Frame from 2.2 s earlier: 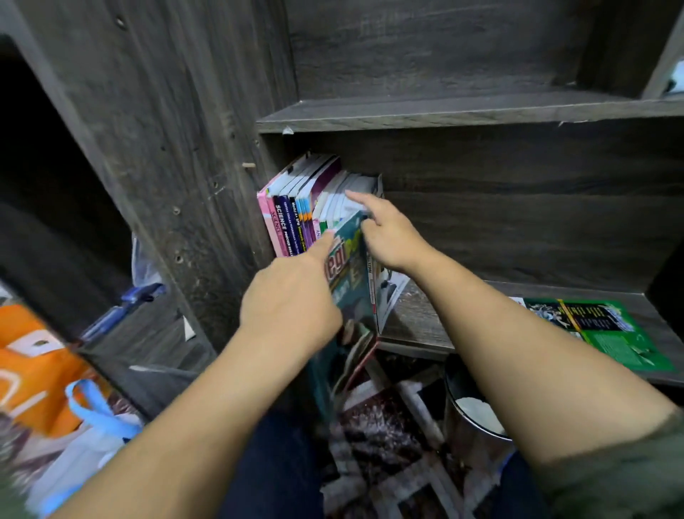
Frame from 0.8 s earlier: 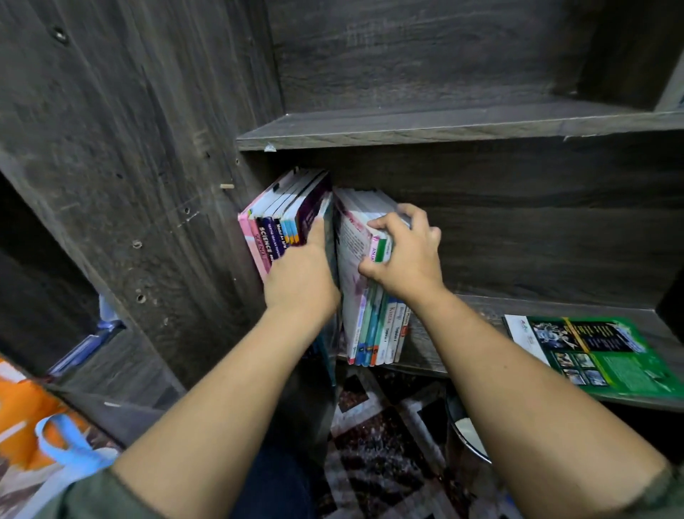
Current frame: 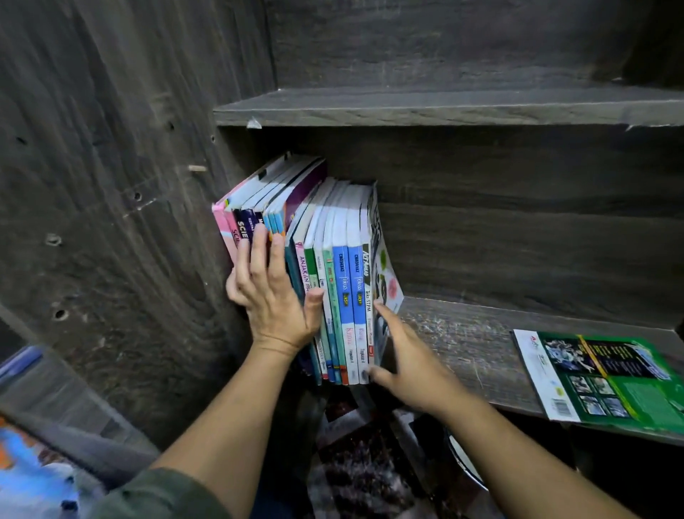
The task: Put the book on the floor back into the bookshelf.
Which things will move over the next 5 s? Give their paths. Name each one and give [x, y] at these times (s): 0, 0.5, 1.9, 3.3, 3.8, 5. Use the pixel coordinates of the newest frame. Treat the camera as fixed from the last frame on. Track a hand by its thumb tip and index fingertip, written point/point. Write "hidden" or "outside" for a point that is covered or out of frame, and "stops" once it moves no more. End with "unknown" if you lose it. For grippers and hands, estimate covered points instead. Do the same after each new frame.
left hand: [317, 277]/[279, 224] [312, 285]/[278, 238] [365, 261]/[349, 229] outside outside outside
right hand: [363, 370]/[377, 295] [335, 378]/[375, 292] [551, 408]/[543, 358] outside outside outside

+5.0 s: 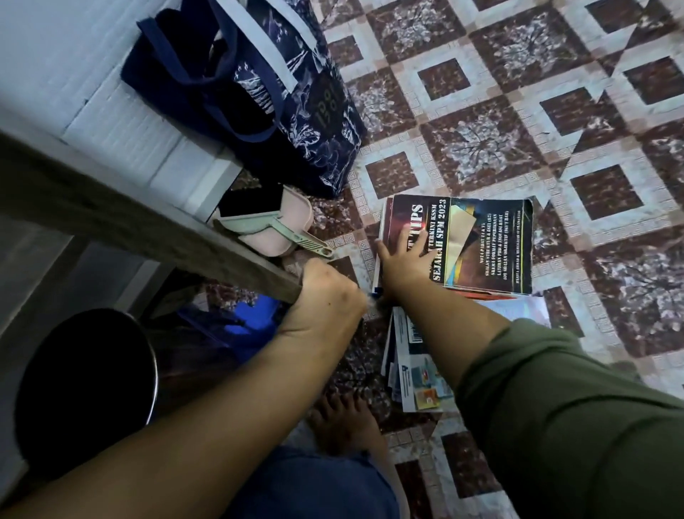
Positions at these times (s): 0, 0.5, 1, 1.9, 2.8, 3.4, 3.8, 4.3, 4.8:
black Hot Tips Sejarah book: [460, 244] [461, 241] [466, 229] [440, 210] [475, 282] hidden hidden outside outside
orange Superb Matematik book: [481, 295] [467, 287] [492, 278] [456, 216] [499, 320] hidden hidden outside outside
blue Fokus Kimia book: hidden hidden hidden [424, 221] [441, 296] [317, 439] outside outside outside
blue Fokus Fizik book: hidden hidden [384, 258] [440, 262] [444, 313] outside outside outside outside
right hand: [378, 296]/[379, 236] [385, 266]/[378, 231] [396, 272]/[399, 240] [472, 246]/[470, 215] [468, 330]/[471, 268] outside unknown

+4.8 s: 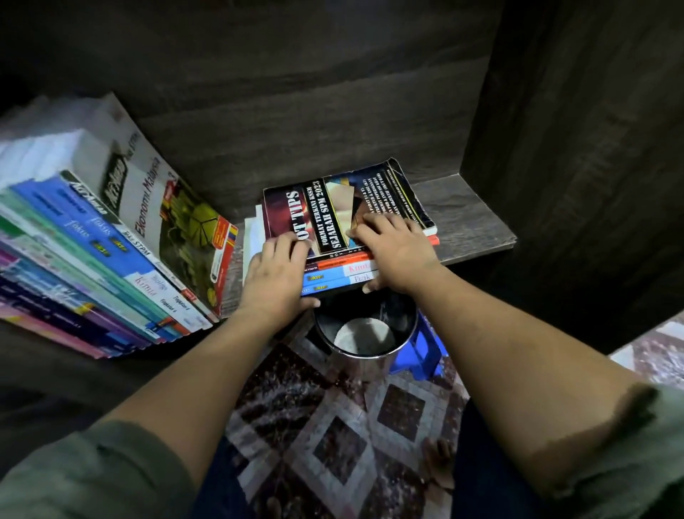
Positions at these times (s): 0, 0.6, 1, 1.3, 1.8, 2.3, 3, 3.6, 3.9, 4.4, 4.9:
black Hot Tips Sejarah book: [340, 210] [347, 214] [347, 214] [347, 214] [347, 214] [344, 219] [225, 163] [158, 217] [173, 281] stops
orange Superb Matematik book: [342, 260] [406, 252] [406, 252] [406, 252] [406, 252] [406, 252] [406, 252] [406, 252] [406, 252] [341, 224] [168, 175]
blue Fokus Kimia book: [342, 272] [312, 285] stops
blue Fokus Fizik book: [342, 282] [308, 296] stops
left hand: [321, 302]/[308, 240] [125, 191]/[59, 143] [125, 212]/[52, 160] [125, 209]/[56, 160] [124, 209]/[57, 156] [108, 188]/[55, 153] [30, 180]/[37, 160] [53, 183]/[35, 160] [92, 182]/[44, 155] [50, 177]/[38, 153] [30, 184]/[34, 159]
right hand: [365, 290]/[351, 226] [320, 292]/[310, 229] [306, 294]/[310, 229] [307, 295]/[311, 230] [302, 282]/[313, 231] [294, 270]/[307, 230] [249, 192]/[241, 160] [191, 253]/[159, 225] [284, 289]/[286, 242] [285, 257]/[294, 241] [198, 167]/[190, 142]

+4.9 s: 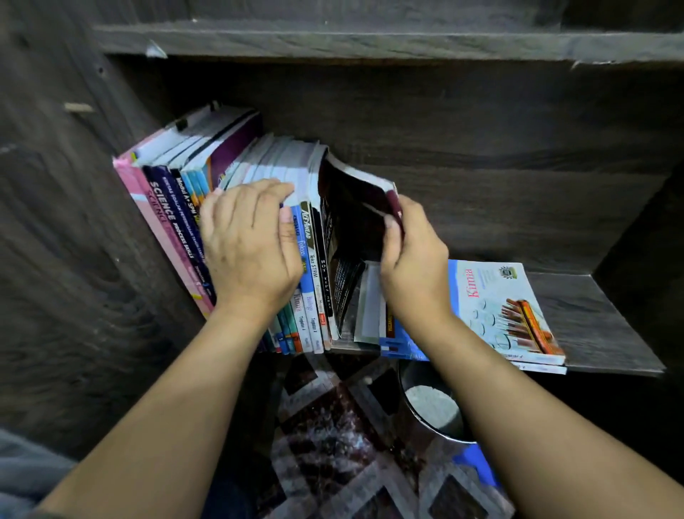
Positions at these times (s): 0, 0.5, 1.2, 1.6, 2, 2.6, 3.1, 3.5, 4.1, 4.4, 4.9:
orange Superb Matematik book: [363, 219] [327, 227] [355, 253] stops
blue Fokus Kimia book: [481, 308] [481, 308] [481, 308] [471, 302] [493, 302] [523, 310] [525, 307] [522, 307] [525, 306] [532, 299] [376, 220]
blue Fokus Fizik book: [524, 368] [524, 368] [524, 368] [427, 341] [446, 340] [547, 370] [551, 367] [573, 369] stops
left hand: [280, 205]/[283, 186] [279, 207]/[281, 185] [325, 216]/[310, 191] [327, 211]/[310, 189] [326, 214]/[307, 190] [326, 212]/[309, 188] [325, 214]/[307, 188] [319, 213]/[311, 188] [320, 213]/[312, 188] [316, 215]/[309, 188] [287, 210]/[289, 189]
right hand: [393, 220]/[389, 197] [327, 238]/[325, 207] [452, 348]/[422, 308] [437, 353]/[429, 312] [465, 331]/[447, 296] [436, 371]/[436, 344] [419, 352]/[426, 316] [442, 351]/[447, 302] [453, 337]/[457, 302] [489, 313]/[474, 275] [400, 221]/[407, 186]

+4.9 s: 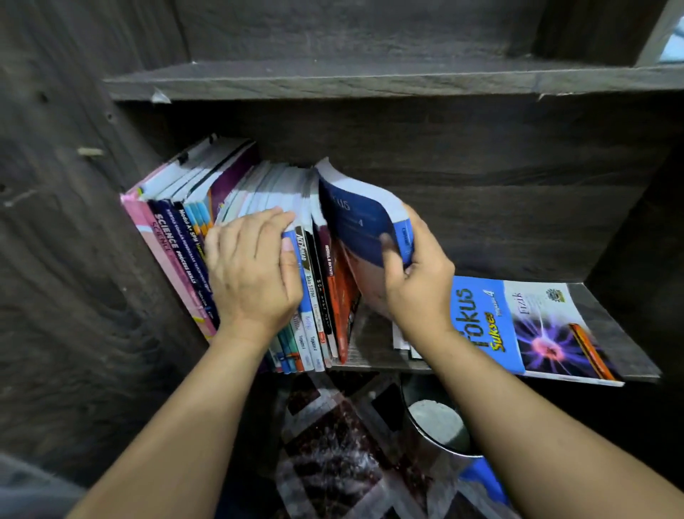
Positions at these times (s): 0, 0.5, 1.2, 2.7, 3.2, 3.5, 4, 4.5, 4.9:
thin white science booklet with pale green border: [415, 352] [415, 352] [415, 352] [415, 352] [415, 352] [415, 352] [415, 352] [415, 352] [542, 342]
black Hot Tips Sejarah book: [320, 284] [320, 284] [320, 284] [320, 284] [320, 284] [323, 300] [309, 234] [365, 450] [413, 387]
blue Fokus Kimia book: [369, 241] [344, 264] [344, 283] stops
blue Fokus Fizik book: [518, 330] [518, 330] [521, 326] [352, 270] [368, 273] stops
left hand: [284, 235]/[286, 214] [286, 235]/[286, 214] [294, 239]/[285, 215] [296, 237]/[294, 215] [306, 244]/[293, 223] [308, 247]/[296, 235] [326, 288]/[322, 273] [336, 343]/[322, 235] [383, 297]/[388, 245]
right hand: [392, 240]/[397, 207] [325, 311]/[339, 247] [464, 360]/[450, 322] [361, 303]/[349, 252] [440, 368]/[430, 325] [439, 365]/[433, 320] [437, 364]/[433, 320] [440, 365]/[436, 326] [456, 361]/[445, 328]

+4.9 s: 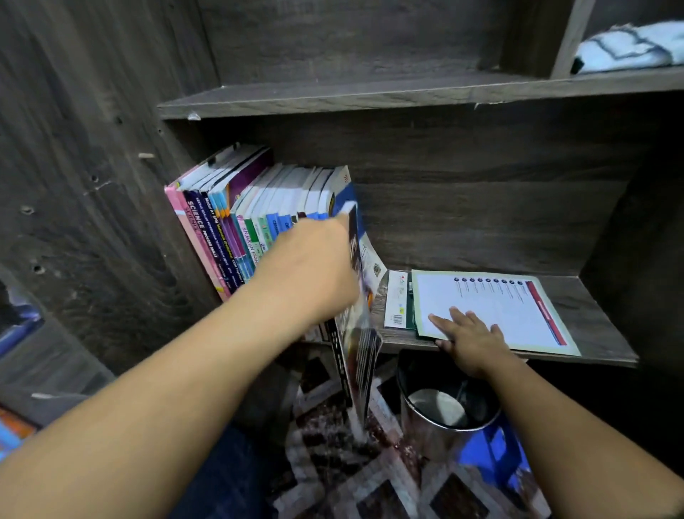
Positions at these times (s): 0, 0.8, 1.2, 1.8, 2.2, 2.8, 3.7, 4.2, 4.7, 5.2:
green workbook with white barcode strip: [400, 300] [400, 300] [400, 300] hidden hidden hidden [393, 260] [367, 257] [360, 256] [360, 255]
thin white science booklet with pale green border: [492, 310] [492, 307] [464, 307] [428, 308] [436, 311] [430, 280] [373, 233] [354, 243] stops
black Hot Tips Sejarah book: [356, 321] [371, 267] [349, 253] stops
left hand: [343, 259]/[354, 223] [369, 243]/[349, 198] [350, 285]/[338, 218] [338, 279]/[322, 207] [339, 278]/[323, 210] [339, 279]/[323, 213] [337, 279]/[325, 214] [331, 262]/[314, 200] [302, 239]/[285, 210] [307, 251]/[293, 203]
right hand: [438, 338]/[431, 310] [430, 336]/[430, 306] [403, 334]/[402, 310] [447, 320]/[498, 295] [467, 319]/[511, 320] [458, 251]/[471, 238] [371, 256]/[389, 232] [353, 324]/[361, 260] [334, 332]/[362, 259] [336, 323]/[361, 263]

